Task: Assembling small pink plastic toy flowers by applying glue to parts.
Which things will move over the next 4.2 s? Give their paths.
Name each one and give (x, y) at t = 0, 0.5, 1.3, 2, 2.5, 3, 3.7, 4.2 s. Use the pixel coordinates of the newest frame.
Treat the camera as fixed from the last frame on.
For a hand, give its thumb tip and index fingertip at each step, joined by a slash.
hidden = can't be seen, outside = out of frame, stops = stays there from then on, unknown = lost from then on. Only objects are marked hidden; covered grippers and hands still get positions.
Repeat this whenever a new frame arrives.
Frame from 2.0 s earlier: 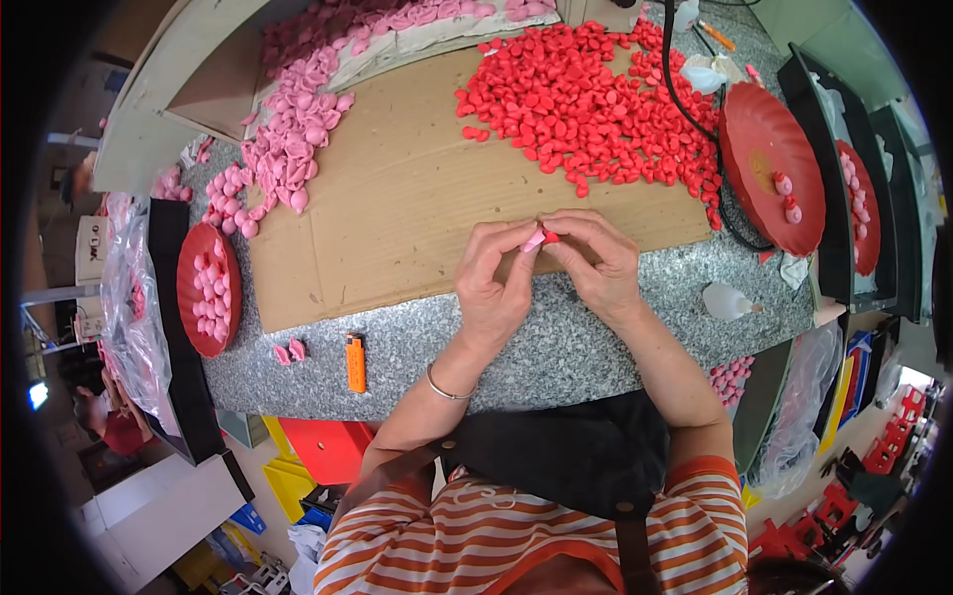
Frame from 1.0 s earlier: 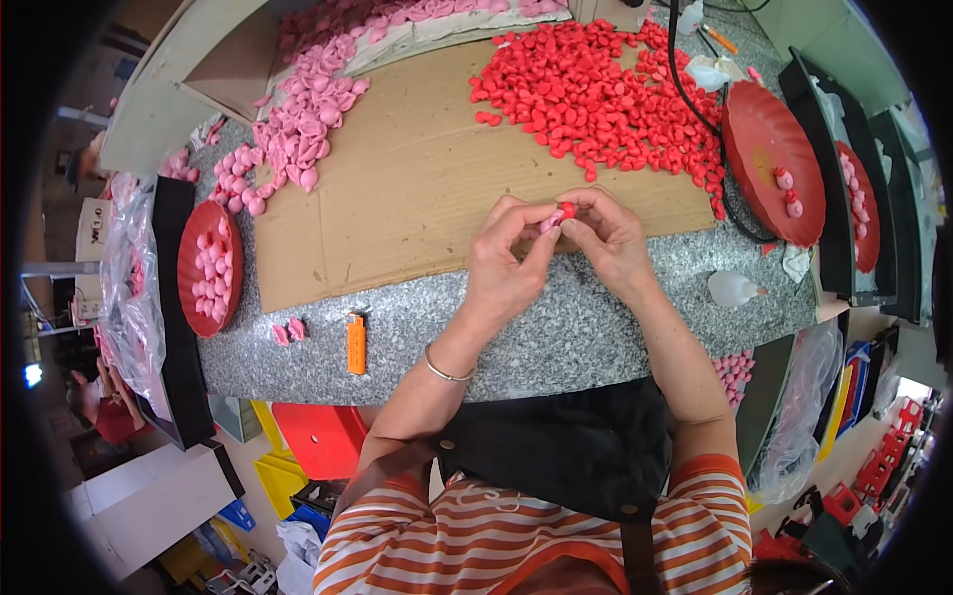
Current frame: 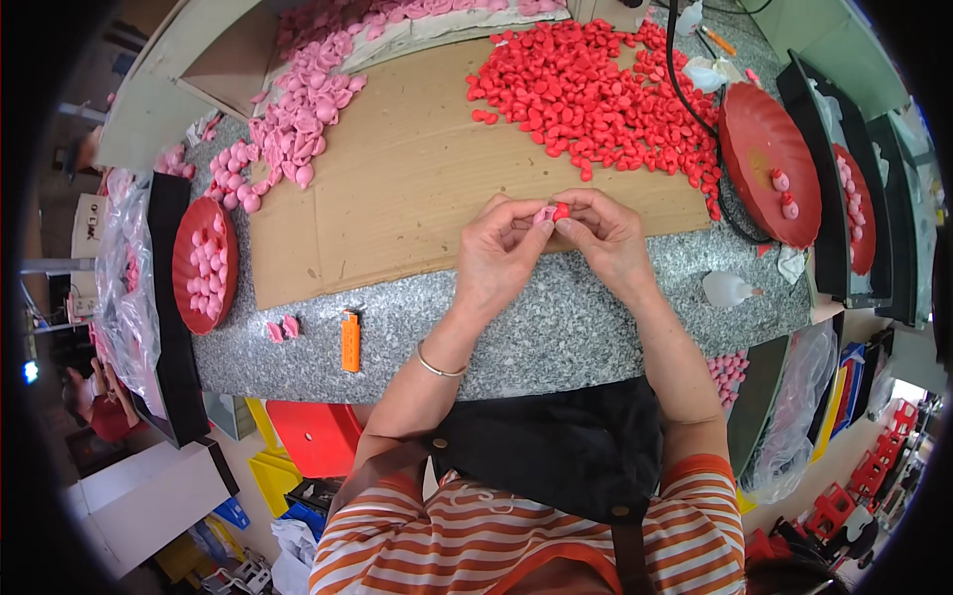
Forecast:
pink plastic toy half shell: (543, 216) (540, 213) (543, 217) (545, 218) (544, 225) (564, 271) (560, 326) (557, 344)
red plastic toy part: (560, 211) (557, 216) (561, 216) (560, 213) (560, 222) (573, 284) (572, 340) (567, 357)
left hand: (553, 224)/(556, 208) (543, 219)/(549, 206) (543, 223)/(546, 208) (543, 220)/(549, 213) (545, 230)/(548, 215) (557, 278)/(562, 263) (560, 330)/(566, 310) (563, 350)/(561, 326)
right hand: (561, 223)/(557, 200) (559, 226)/(558, 203) (562, 228)/(562, 203) (557, 227)/(556, 203) (559, 239)/(556, 214) (573, 300)/(574, 271) (567, 347)/(566, 310) (559, 362)/(556, 334)

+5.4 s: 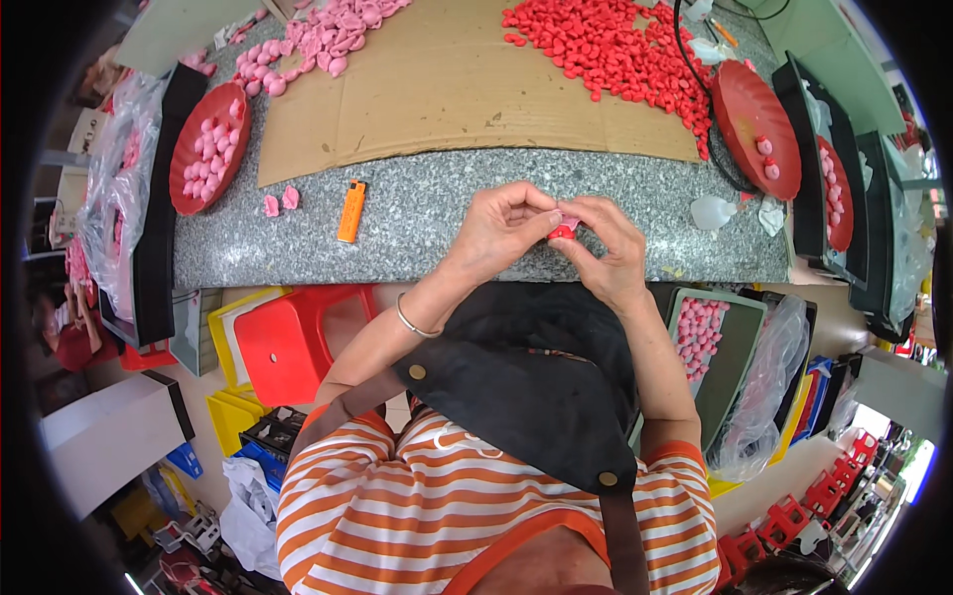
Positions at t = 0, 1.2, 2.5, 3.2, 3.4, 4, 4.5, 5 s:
pink plastic toy half shell: (567, 222) (554, 152) (542, 128) (542, 135) (547, 133) (548, 137) (550, 137) hidden
red plastic toy part: (560, 232) (562, 167) (538, 144) (534, 147) (538, 146) (536, 148) (539, 149) hidden
translucent glue bottle: (712, 213) (712, 213) (616, 170) (652, 174) (680, 192) (637, 172) (616, 168) (613, 166)
left hand: (555, 219)/(558, 214) (550, 170)/(564, 143) (531, 144)/(544, 119) (530, 149)/(546, 123) stops
right hand: (555, 241)/(564, 205) (682, 253)/(725, 255) (609, 177)/(624, 153) (640, 185)/(665, 169) (671, 200)/(687, 189) (611, 187)/(645, 160) (589, 181)/(620, 148) (588, 179)/(617, 148)

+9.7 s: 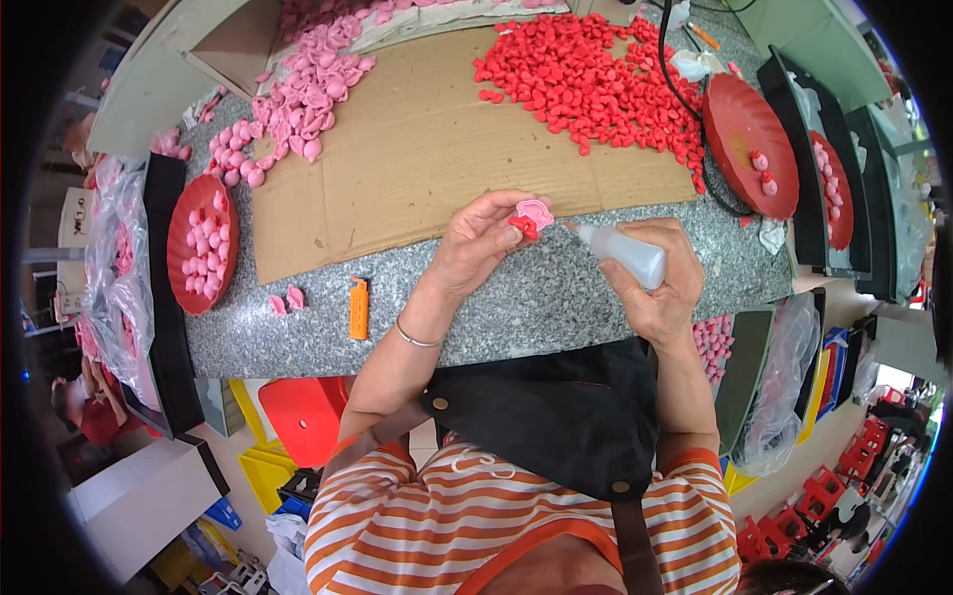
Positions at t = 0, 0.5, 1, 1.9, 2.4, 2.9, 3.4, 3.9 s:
pink plastic toy half shell: (535, 213) (534, 211) (533, 209) (537, 212) (538, 210) (539, 213) (534, 205) (497, 200)
red plastic toy part: (524, 228) (523, 225) (522, 223) (526, 226) (526, 222) (528, 225) (523, 218) (493, 217)
translucent glue bottle: (627, 254) (625, 254) (627, 256) (614, 260) (622, 259) (610, 260) (682, 254) (696, 271)
right hand: (603, 263)/(627, 235) (601, 259)/(624, 233) (602, 263)/(627, 234) (592, 269)/(612, 240) (596, 266)/(618, 240) (588, 266)/(607, 239) (669, 268)/(697, 243) (710, 301)/(732, 297)

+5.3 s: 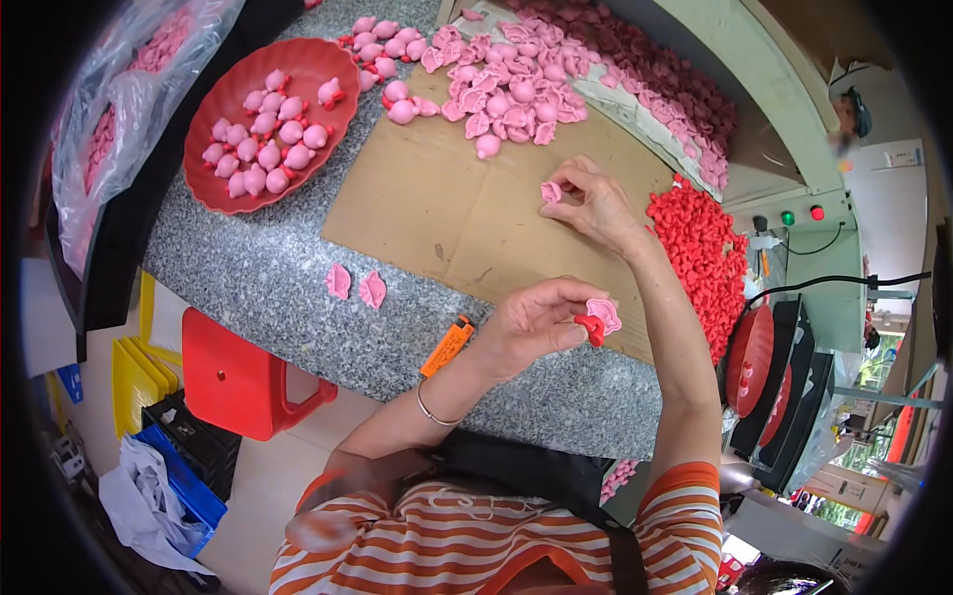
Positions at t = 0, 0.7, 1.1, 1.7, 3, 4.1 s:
pink plastic toy half shell: (603, 314) (606, 331) (604, 333) (632, 354) (632, 367) (631, 372)
red plastic toy part: (591, 329) (592, 341) (591, 344) (620, 361) (626, 378) (624, 380)
pink plastic toy half shell: (551, 192) (569, 239) (602, 269) (657, 346) (642, 374) (638, 375)
left hand: (581, 338)/(601, 295) (585, 345)/(605, 318) (587, 347)/(602, 313) (619, 363)/(632, 336) (621, 382)/(637, 359) (621, 383)/(640, 363)
right hand: (555, 205)/(557, 189) (578, 252)/(573, 233) (600, 279)/(606, 271) (651, 356)/(659, 341) (636, 387)/(648, 367) (636, 389)/(644, 374)

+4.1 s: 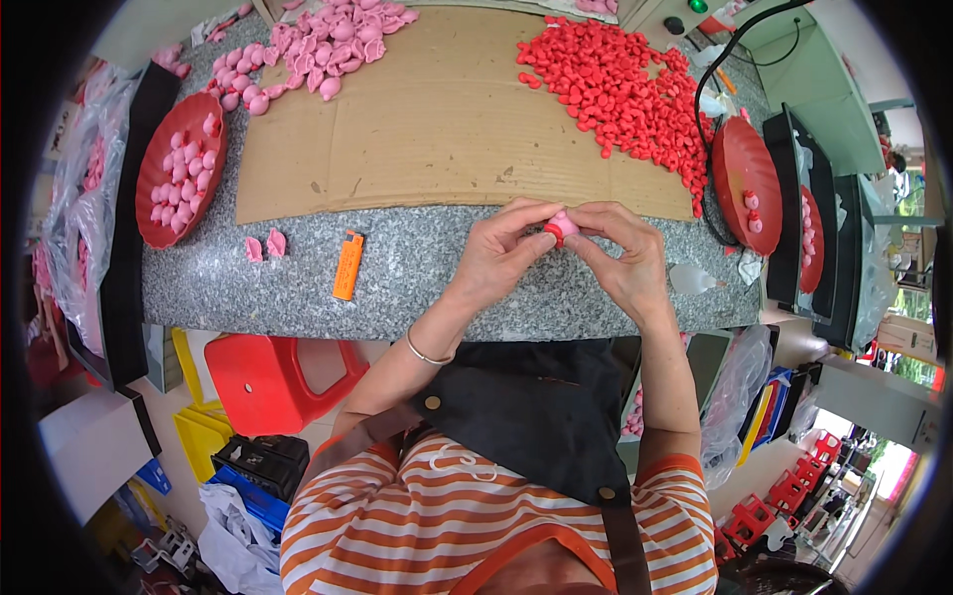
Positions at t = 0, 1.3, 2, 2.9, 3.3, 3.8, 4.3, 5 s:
pink plastic toy half shell: (557, 222) (550, 218) (556, 218) (554, 241) (561, 239) (554, 233) (560, 242) (553, 270)
red plastic toy part: (552, 234) (548, 231) (555, 236) hidden hidden (574, 237) (578, 243) (564, 271)
pink plastic toy half shell: (567, 223) (559, 216) (565, 223) (557, 240) (564, 238) (556, 234) (561, 244) (554, 271)
left hand: (552, 239)/(565, 209) (540, 227)/(552, 205) (540, 221)/(552, 210) (545, 255)/(551, 225) (556, 255)/(564, 227) (557, 255)/(564, 222) (557, 258)/(566, 220) (546, 278)/(560, 250)
right hand: (573, 241)/(571, 218) (569, 231)/(563, 206) (569, 243)/(565, 206) (567, 257)/(574, 241) (574, 253)/(579, 240) (581, 247)/(593, 228) (566, 263)/(579, 236) (577, 286)/(575, 264)

